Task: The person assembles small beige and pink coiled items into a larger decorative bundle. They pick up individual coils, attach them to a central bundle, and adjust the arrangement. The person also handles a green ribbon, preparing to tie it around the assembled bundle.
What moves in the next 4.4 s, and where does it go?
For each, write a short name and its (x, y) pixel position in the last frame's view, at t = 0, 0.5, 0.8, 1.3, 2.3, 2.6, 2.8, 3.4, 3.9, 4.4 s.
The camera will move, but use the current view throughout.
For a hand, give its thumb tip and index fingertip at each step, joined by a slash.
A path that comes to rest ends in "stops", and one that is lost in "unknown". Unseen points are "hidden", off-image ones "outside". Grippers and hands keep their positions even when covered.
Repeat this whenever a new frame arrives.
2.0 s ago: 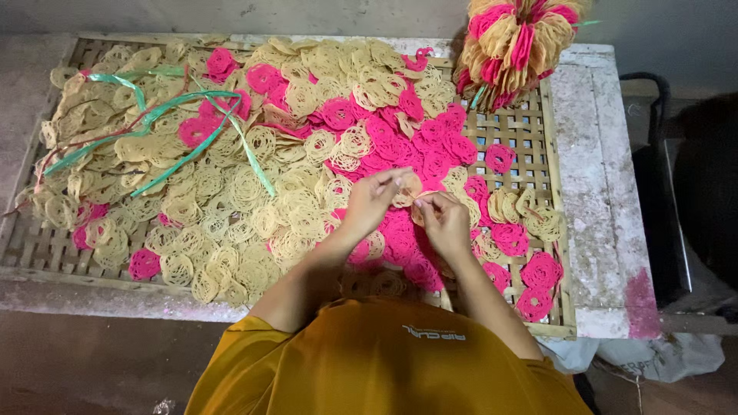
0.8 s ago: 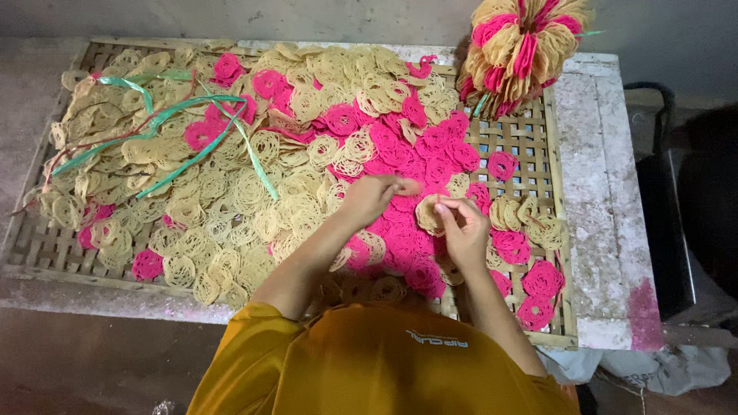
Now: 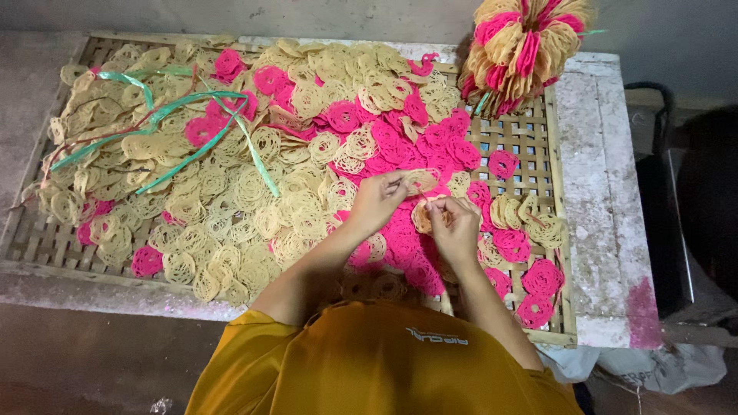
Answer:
beige lacy coil: (420, 181) (427, 200) hidden hidden hidden hidden hidden hidden hidden hidden
beige lacy coil: (361, 142) (361, 142) (361, 142) (357, 138) (430, 205) hidden hidden hidden hidden hidden
pink lacy coil: hidden hidden hidden hidden hidden hidden hidden (407, 184) (424, 197) (439, 205)
left hand: (409, 185)/(418, 175) (420, 199)/(435, 190) (427, 203)/(442, 194) (350, 146)/(354, 137) (424, 192)/(430, 188) (424, 174)/(434, 157) (387, 187)/(411, 181) (403, 174)/(410, 168) (422, 181)/(436, 179) (390, 208)/(412, 190)
right hand: (431, 204)/(432, 207) (434, 205)/(434, 202) (434, 203)/(435, 197) (427, 204)/(425, 202) (453, 195)/(457, 182) (444, 184)/(439, 185) (458, 186)/(452, 185) (427, 196)/(426, 199) (453, 193)/(455, 183) (456, 193)/(449, 194)

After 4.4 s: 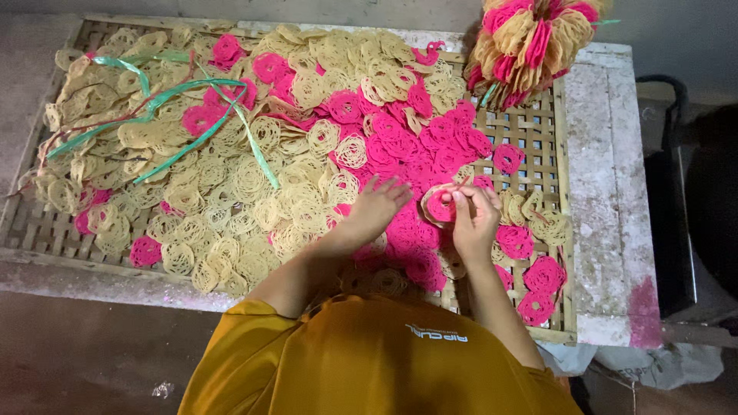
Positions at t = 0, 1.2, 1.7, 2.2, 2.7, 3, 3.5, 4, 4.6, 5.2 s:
string of threaded beige and pink coils: (489, 207) (486, 214) (488, 209) (494, 209) (511, 208) (521, 217) (518, 228) (516, 239) (506, 250) (536, 281)
pink lacy coil: hidden (433, 188) (429, 206) (426, 208) hidden hidden hidden hidden hidden hidden
pink lacy coil: hidden hidden hidden (395, 125) (433, 168) (443, 209) hidden hidden hidden hidden
left hand: (391, 205)/(414, 188) (414, 197)/(426, 185) (435, 193)/(448, 182) (386, 132)/(389, 123) (419, 173)/(426, 160) (440, 189)/(449, 181) (444, 196)/(441, 174) (459, 191)/(461, 188) (440, 187)/(443, 187) (530, 207)/(529, 211)
right hand: (457, 194)/(450, 195) (428, 204)/(428, 204) (439, 201)/(437, 196) (436, 194)/(432, 192) (445, 186)/(443, 185) (467, 201)/(466, 194) (594, 266)/(601, 269) (589, 276)/(598, 278) (628, 284)/(622, 282) (645, 267)/(642, 262)

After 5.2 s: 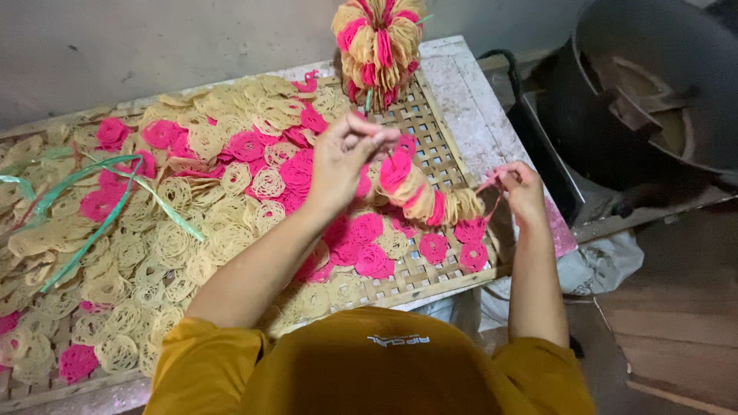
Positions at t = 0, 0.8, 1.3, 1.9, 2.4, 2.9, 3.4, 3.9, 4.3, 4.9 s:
string of threaded beige and pink coils: (424, 198) (406, 180) (406, 169) (403, 166) (405, 166) (398, 167) (401, 167) (396, 163) stops
beige lacy coil: (268, 183) (268, 183) (268, 183) (270, 172) (329, 204) (330, 202) (352, 202) hidden hidden hidden
beige lacy coil: (235, 178) (235, 178) (235, 178) (235, 178) (235, 178) (235, 178) (235, 178) (235, 178) (241, 166) (282, 179)
left hand: (380, 134)/(380, 136) (326, 176)/(325, 174) (326, 191)/(327, 187) (270, 174)/(252, 147) (314, 197)/(315, 184) (314, 199)/(318, 179) (323, 198)/(338, 182) (333, 185)/(345, 163) (227, 160)/(225, 149) (261, 175)/(269, 168)
right hand: (497, 166)/(493, 164) (472, 141)/(467, 141) (357, 197)/(346, 182) (357, 187)/(349, 185) (343, 196)/(345, 201) (337, 196)/(344, 200) (346, 190)/(347, 187) (355, 182)/(349, 181) (341, 182)/(335, 177) (325, 188)/(323, 188)

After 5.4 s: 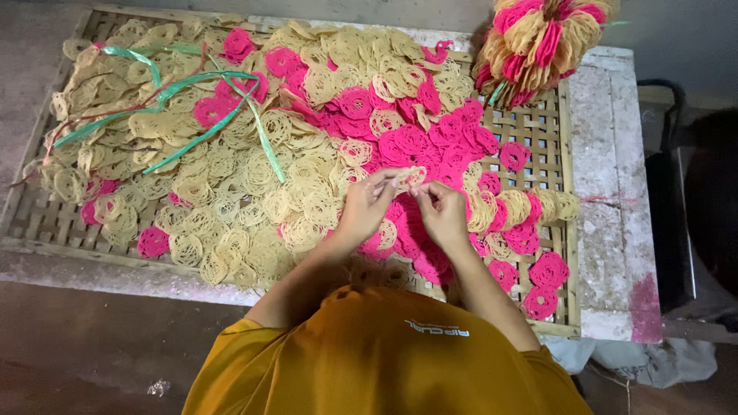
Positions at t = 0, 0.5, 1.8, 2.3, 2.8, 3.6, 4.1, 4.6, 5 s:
string of threaded beige and pink coils: (512, 209) (496, 195) (509, 203) stops
beige lacy coil: (408, 178) (430, 179) hidden hidden hidden hidden hidden hidden hidden
beige lacy coil: hidden hidden (392, 162) (408, 174) (441, 199) hidden hidden hidden hidden
beige lacy coil: hidden hidden hidden hidden (348, 178) (355, 189) (393, 178) (403, 180) (428, 181)
left hand: (394, 187)/(405, 173) (422, 164)/(425, 153) (377, 159)/(386, 159) (399, 179)/(410, 166) (433, 185)/(449, 169) (336, 185)/(347, 158) (383, 173)/(383, 171) (395, 182)/(399, 174) (415, 181)/(427, 172)
right hand: (416, 191)/(413, 191) (446, 168)/(449, 153) (421, 193)/(414, 194) (417, 190)/(412, 194) (456, 184)/(453, 165) (440, 193)/(433, 190) (416, 199)/(413, 199) (419, 197)/(417, 198) (442, 188)/(437, 179)

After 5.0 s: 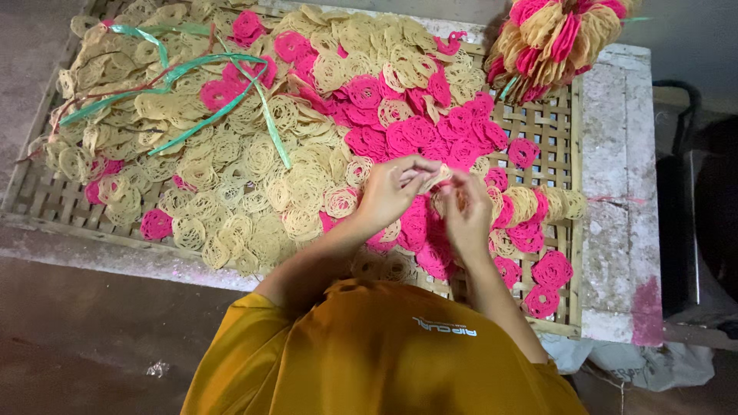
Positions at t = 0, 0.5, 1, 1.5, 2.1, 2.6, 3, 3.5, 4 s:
beige lacy coil: hidden hidden (367, 154) (378, 148) (400, 156) (416, 166) (432, 172) (423, 179) (414, 163)
left hand: (422, 177)/(434, 169) (398, 191)/(407, 152) (369, 156)/(366, 148) (378, 150)/(371, 135) (386, 170)/(396, 150) (409, 171)/(423, 163) (427, 171)/(449, 148) (418, 169)/(424, 170) (404, 169)/(408, 156)
right hand: (448, 185)/(444, 176) (454, 181)/(451, 174) (427, 191)/(423, 192) (415, 183)/(415, 186) (421, 180)/(420, 185) (433, 174)/(435, 164) (448, 173)/(440, 168) (447, 191)/(445, 192) (426, 191)/(433, 199)

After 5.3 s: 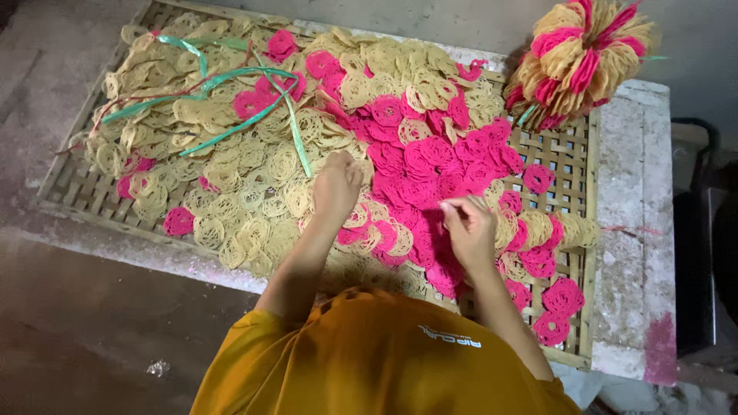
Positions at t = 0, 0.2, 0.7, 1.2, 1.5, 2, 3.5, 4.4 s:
beige lacy coil: (359, 171) (380, 172) (432, 195) (454, 214) (457, 215) hidden hidden hidden
pink lacy coil: hidden hidden hidden hidden (435, 157) (429, 171) (451, 212) (450, 213)
left hand: (359, 168)/(350, 164) (372, 167)/(375, 168) (427, 193)/(434, 189) (463, 191)/(469, 183) (429, 169)/(445, 144) (421, 167)/(429, 158) (438, 187)/(469, 180) (429, 178)/(437, 169)
right hand: (445, 206)/(444, 206) (432, 209)/(433, 210) (438, 207)/(440, 207) (462, 205)/(468, 194) (471, 205)/(470, 199) (459, 202)/(456, 201) (475, 203)/(470, 198) (459, 205)/(457, 205)

